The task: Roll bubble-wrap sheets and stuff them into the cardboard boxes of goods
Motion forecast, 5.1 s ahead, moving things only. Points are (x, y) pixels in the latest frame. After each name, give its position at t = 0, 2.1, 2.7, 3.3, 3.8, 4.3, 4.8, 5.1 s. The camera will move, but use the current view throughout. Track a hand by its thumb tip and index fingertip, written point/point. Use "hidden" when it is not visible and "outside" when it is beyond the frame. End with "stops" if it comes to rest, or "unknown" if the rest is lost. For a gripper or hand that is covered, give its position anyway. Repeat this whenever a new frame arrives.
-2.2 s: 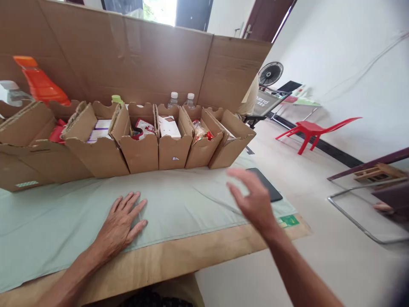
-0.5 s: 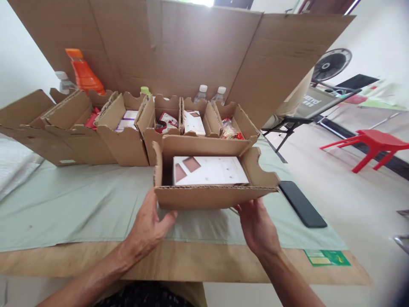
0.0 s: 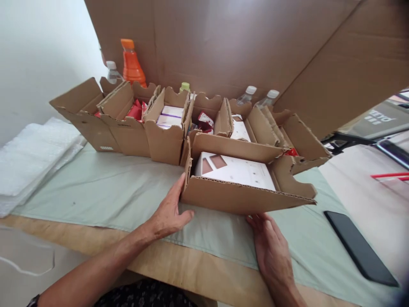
bubble-wrap sheet: hidden (89, 192) (190, 243) (193, 238) (191, 240) (160, 229) (153, 220) (151, 216)
left hand: (190, 210)/(187, 174) (102, 204)/(103, 208) (161, 248)/(171, 239) (166, 254)/(176, 240) (147, 246)/(161, 242) (137, 189)/(146, 189) (135, 286)/(149, 271) (131, 245)/(138, 231)

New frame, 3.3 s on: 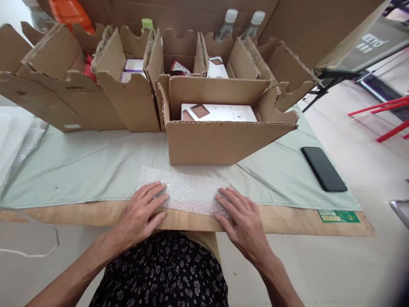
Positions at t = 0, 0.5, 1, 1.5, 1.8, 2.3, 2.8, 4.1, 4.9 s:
bubble-wrap sheet: (185, 191) (184, 193) (151, 189) (143, 183) (139, 180) (138, 182) (138, 178) (156, 210) (198, 96)
left hand: (162, 208)/(170, 196) (144, 205)/(156, 200) (121, 159)/(130, 158) (138, 234)/(145, 222) (127, 207)/(131, 195) (131, 219)/(132, 206) (127, 203)/(125, 191) (152, 216)/(148, 184) (152, 197)/(161, 188)
right hand: (215, 211)/(212, 199) (230, 209)/(214, 205) (161, 239)/(153, 229) (159, 216)/(151, 217) (160, 200)/(155, 188) (153, 205)/(144, 204) (151, 202)/(142, 199) (153, 220)/(155, 184) (202, 90)/(202, 67)

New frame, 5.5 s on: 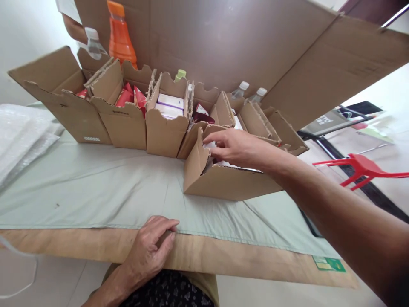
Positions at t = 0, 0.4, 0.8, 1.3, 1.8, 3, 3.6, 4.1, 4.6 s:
cardboard box with white carton: (230, 172) (230, 172) (236, 172) (257, 218) (266, 207) (310, 193) (299, 164) (295, 161) (283, 150)
left hand: (171, 231)/(183, 225) (170, 232)/(179, 222) (206, 198)/(194, 163) (208, 256)/(198, 218) (228, 258)/(219, 213) (228, 214)/(237, 209) (224, 214)/(232, 211) (224, 215)/(230, 211) (224, 215)/(232, 205)
right hand: (213, 151)/(204, 152) (252, 144)/(245, 139) (266, 196)/(270, 182) (299, 262)/(306, 238) (335, 246)/(315, 219) (313, 225)/(313, 216) (307, 191)/(309, 187) (307, 177)/(318, 161) (307, 167)/(319, 145)

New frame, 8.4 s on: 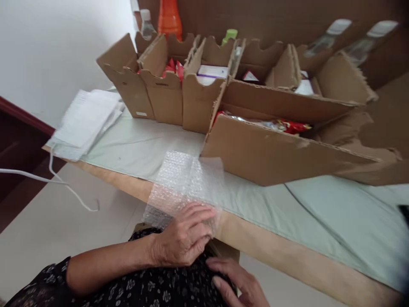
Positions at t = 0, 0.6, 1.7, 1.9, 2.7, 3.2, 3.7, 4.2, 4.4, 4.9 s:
bubble-wrap sheet: (185, 189) (207, 228) (227, 212) (223, 213) (229, 217) (229, 223) (184, 186) (181, 175) stops
left hand: (204, 239)/(215, 241) (185, 276)/(196, 278) (176, 215)/(194, 201) (176, 241)/(201, 219) (192, 195)/(190, 181) (191, 194)/(189, 199) (177, 167)/(184, 159) (167, 201)/(176, 191) (169, 195)/(175, 183) (171, 191)/(174, 180)
right hand: (221, 274)/(212, 264) (237, 203)/(239, 194) (275, 259)/(276, 237) (261, 263)/(251, 237) (276, 238)/(281, 231) (264, 239)/(264, 236) (194, 216)/(186, 206) (200, 214)/(198, 197) (194, 207)/(201, 183) (196, 200)/(194, 188)

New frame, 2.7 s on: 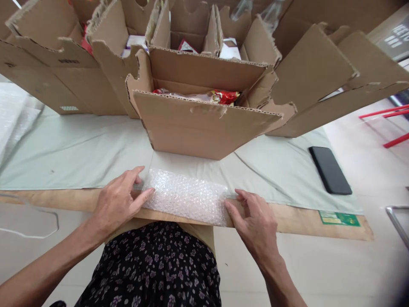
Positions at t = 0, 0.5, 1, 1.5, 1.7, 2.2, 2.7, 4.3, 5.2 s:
bubble-wrap sheet: (187, 196) (186, 203) (138, 181) (136, 171) (136, 171) (137, 170) (133, 177) (154, 197) (250, 35)
left hand: (149, 187)/(145, 172) (145, 186)/(145, 192) (121, 162)/(128, 151) (119, 202)/(126, 189) (121, 195)/(125, 181) (124, 189)/(125, 177) (119, 201)/(123, 193) (144, 199)/(152, 194) (161, 137)/(178, 129)
right hand: (229, 200)/(233, 192) (218, 205)/(218, 203) (153, 207)/(145, 200) (156, 204)/(153, 187) (151, 198)/(153, 172) (152, 191)/(145, 179) (146, 188)/(141, 186) (159, 214)/(164, 176) (282, 22)/(330, 3)

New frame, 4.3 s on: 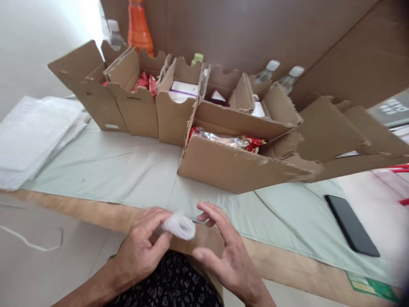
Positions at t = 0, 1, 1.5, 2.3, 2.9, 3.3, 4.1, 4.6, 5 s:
cardboard box with red snack bag: (240, 153) (240, 155) (247, 144) (286, 191) (228, 197) (214, 185) (269, 226) (404, 238) (337, 178)
bubble-wrap sheet: (178, 226) (310, 135) (257, 219) (257, 219) (257, 219) (257, 219) (257, 219) hidden hidden
left hand: (171, 227)/(181, 224) (203, 173)/(224, 172) (200, 169)/(216, 142) (214, 212)/(203, 176) (171, 221)/(161, 192) (158, 213)/(141, 181) (192, 214)/(185, 190) (204, 217)/(213, 194) (204, 219)/(216, 206)
right hand: (191, 249)/(196, 208) (331, 130)/(357, 116) (294, 166)/(276, 162) (284, 227)/(281, 221) (247, 230)/(243, 221) (242, 236)/(249, 210) unknown

